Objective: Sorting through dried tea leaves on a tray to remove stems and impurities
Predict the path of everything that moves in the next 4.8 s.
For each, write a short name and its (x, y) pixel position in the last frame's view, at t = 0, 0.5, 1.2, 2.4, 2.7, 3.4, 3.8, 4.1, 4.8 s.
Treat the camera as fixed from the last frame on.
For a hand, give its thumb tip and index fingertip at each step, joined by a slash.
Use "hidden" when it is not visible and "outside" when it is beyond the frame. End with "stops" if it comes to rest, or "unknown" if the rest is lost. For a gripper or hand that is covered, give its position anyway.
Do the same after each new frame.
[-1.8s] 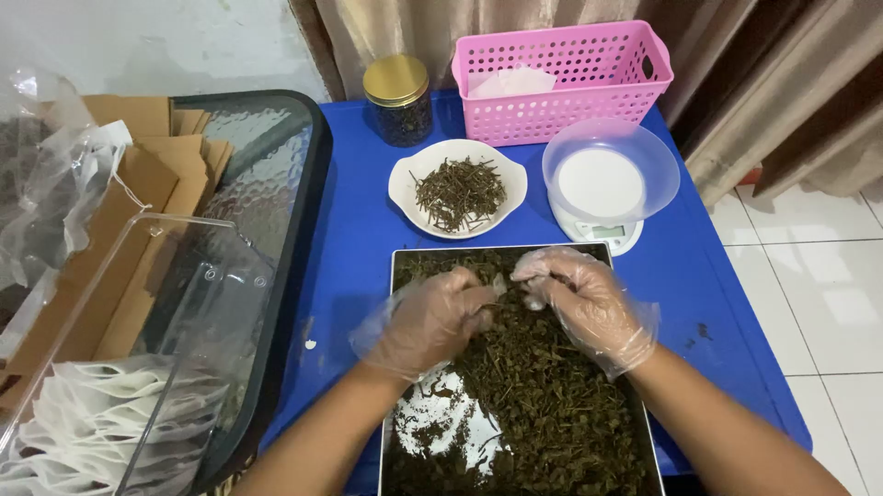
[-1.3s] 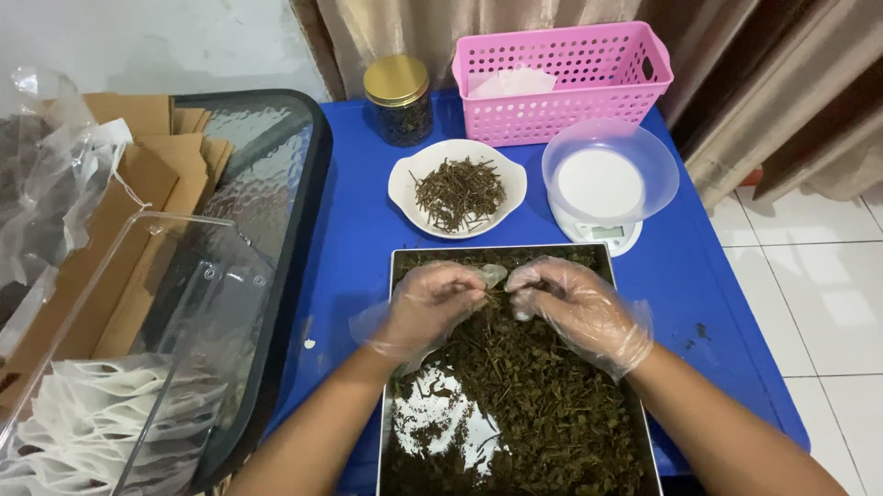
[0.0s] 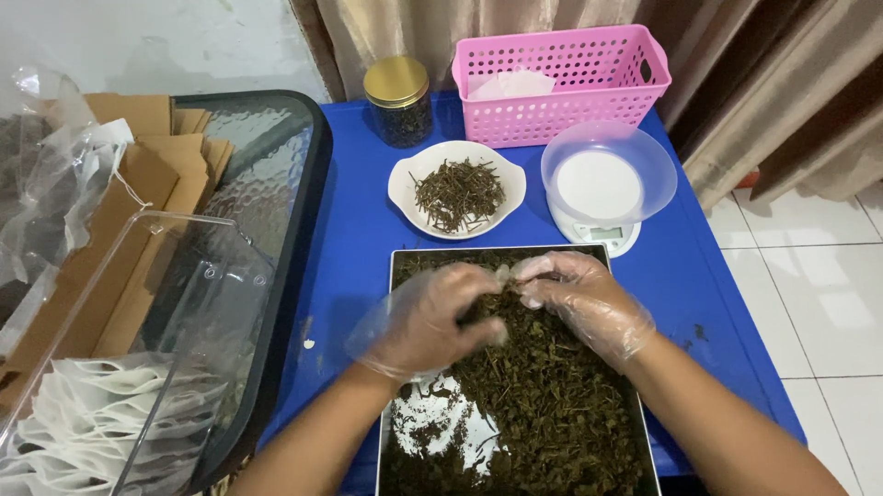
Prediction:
small bunch of dried tea stems: (516, 285) (527, 266) (515, 278) (509, 295) (502, 296) (513, 292) (520, 289) (525, 287) (511, 283)
left hand: (501, 316)/(500, 291) (492, 322)/(509, 303) (481, 298)/(485, 276) (487, 322)/(476, 326) (488, 312)/(491, 320) (478, 299)/(486, 282) (478, 302)/(495, 289) (497, 339)/(497, 315) (484, 294)/(488, 281)
right hand: (521, 294)/(514, 274) (542, 267)/(535, 254) (531, 273)/(523, 265) (518, 300)/(511, 283) (520, 298)/(507, 285) (509, 357)/(502, 329) (512, 334)/(513, 333) (524, 299)/(514, 285) (525, 293)/(508, 266)

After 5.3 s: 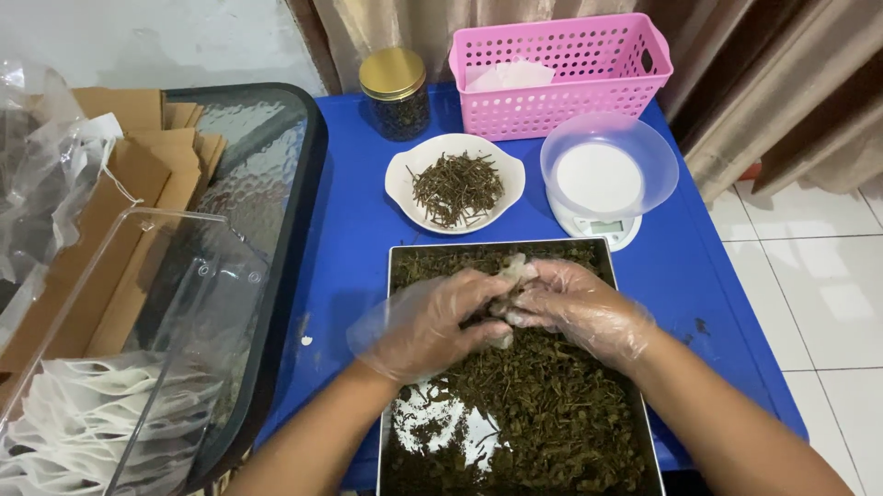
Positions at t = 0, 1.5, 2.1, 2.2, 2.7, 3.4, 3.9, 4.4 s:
small bunch of dried tea stems: (508, 295) (529, 268) (538, 212) (518, 192) (449, 192) hidden hidden hidden
left hand: (501, 324)/(511, 288) (487, 341)/(497, 309) (482, 333)/(491, 312) (488, 328)/(488, 318) (469, 320)/(488, 312) (466, 278)/(468, 249) (484, 322)/(491, 263) (473, 325)/(481, 282)
right hand: (519, 297)/(499, 276) (546, 258)/(530, 253) (544, 199)/(549, 194) (517, 171)/(521, 157) (483, 182)/(472, 155) (526, 332)/(496, 293) (522, 335)/(505, 331) (507, 336)/(494, 272)

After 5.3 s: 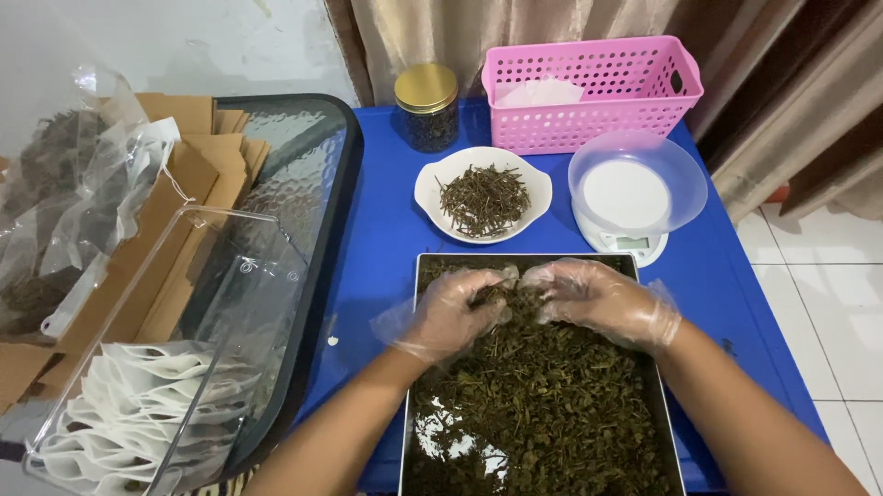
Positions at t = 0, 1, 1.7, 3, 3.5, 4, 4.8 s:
pinch of dried tea leaves and stems: (508, 293) (558, 276) (518, 295) hidden (529, 273) (530, 284) (532, 301)
left hand: (508, 307)/(508, 286) (514, 301)/(512, 285) (523, 322)/(529, 297) (527, 327)/(542, 285) (495, 311)/(519, 274) (496, 331)/(511, 322) (516, 312)/(515, 303)
right hand: (540, 313)/(519, 281) (555, 285)/(548, 270) (535, 297)/(522, 283) (523, 326)/(505, 314) (555, 278)/(532, 266) (541, 325)/(518, 283) (535, 319)/(507, 299)

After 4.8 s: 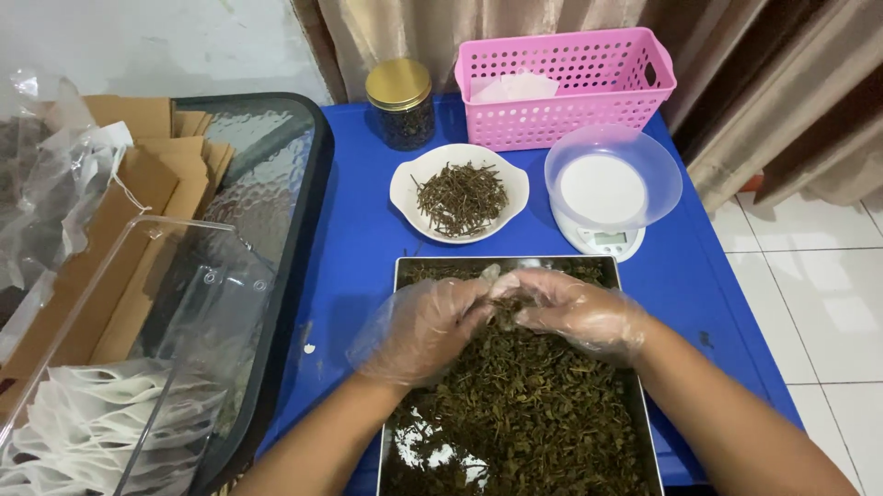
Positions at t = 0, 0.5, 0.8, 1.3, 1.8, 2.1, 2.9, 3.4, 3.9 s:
pinch of dried tea leaves and stems: (508, 302) (501, 313) (497, 295) (484, 285) (510, 295) (516, 288) hidden hidden (516, 292)
left hand: (492, 313)/(491, 304) (493, 329)/(515, 297) (483, 306)/(503, 284) (475, 290)/(490, 274) (499, 314)/(505, 305) (484, 341)/(500, 287) (496, 335)/(502, 251) (508, 360)/(531, 264) (499, 342)/(506, 303)
right hand: (510, 320)/(483, 300) (507, 322)/(490, 302) (514, 294)/(485, 278) (520, 294)/(493, 272) (526, 290)/(507, 269) (526, 298)/(504, 272) (510, 311)/(482, 295) (480, 339)/(481, 344) (521, 288)/(502, 270)

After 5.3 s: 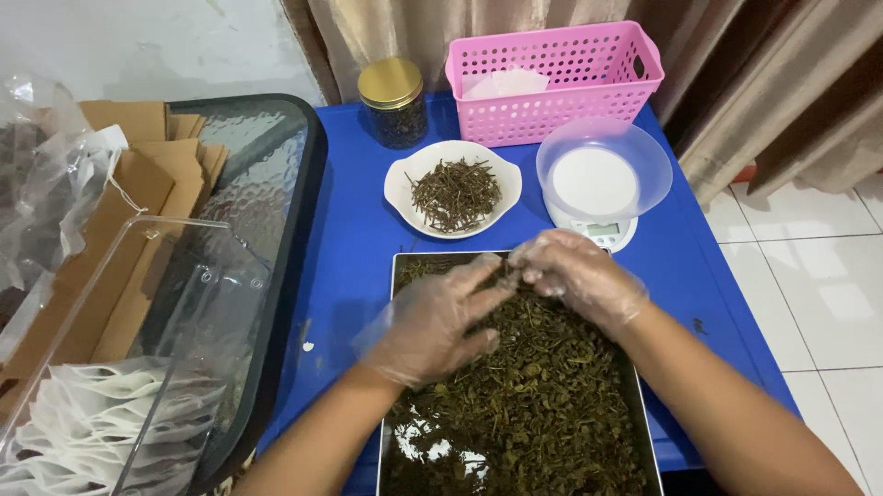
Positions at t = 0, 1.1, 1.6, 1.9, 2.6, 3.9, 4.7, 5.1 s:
pinch of dried tea leaves and stems: (519, 273) (485, 288) (501, 298) (489, 280) (516, 277) (499, 291) hidden hidden
left hand: (497, 329)/(510, 290) (492, 304)/(479, 280) (484, 312)/(480, 288) (475, 291)/(470, 265) (510, 340)/(509, 291) (495, 323)/(491, 284) (459, 303)/(481, 299) (509, 348)/(512, 325)
right hand: (529, 255)/(532, 266) (498, 289)/(482, 284) (501, 319)/(493, 301) (510, 292)/(505, 293) (523, 265)/(500, 270) (492, 298)/(494, 297) (517, 306)/(512, 304) (522, 322)/(510, 315)

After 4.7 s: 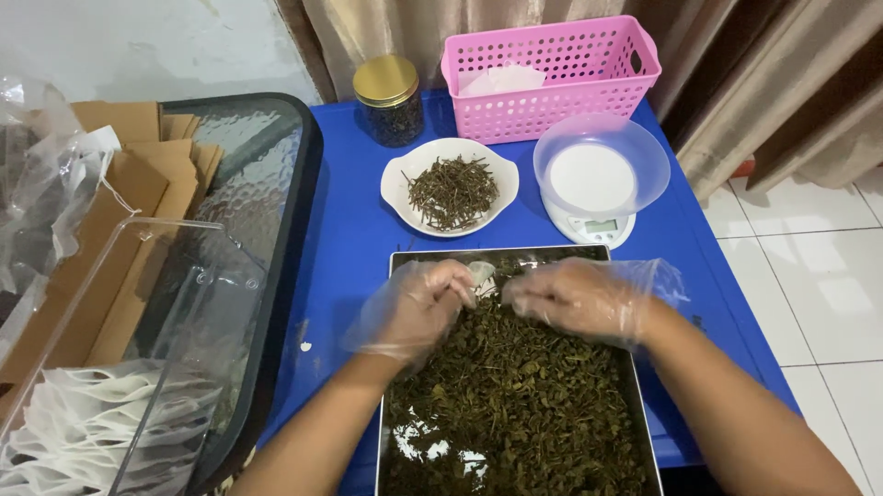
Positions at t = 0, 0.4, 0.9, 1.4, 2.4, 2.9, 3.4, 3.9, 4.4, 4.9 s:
pinch of dried tea leaves and stems: hidden hidden (530, 258) (520, 283) (494, 293) (490, 303) (485, 301) (484, 301) (491, 296) (524, 235)
left hand: (455, 301)/(478, 296) (506, 345)/(509, 323) (488, 348)/(492, 327) (475, 327)/(484, 318) (491, 308)/(491, 288) (490, 303)/(497, 294) (500, 308)/(496, 298) (479, 307)/(491, 299) (476, 290)/(480, 291) (488, 342)/(485, 304)
right hand: (514, 304)/(509, 301) (520, 319)/(507, 312) (537, 255)/(534, 264) (527, 289)/(508, 278) (506, 304)/(506, 307) (503, 311)/(501, 313) (489, 309)/(487, 305) (497, 310)/(490, 309) (503, 305)/(499, 308) (511, 238)/(513, 260)

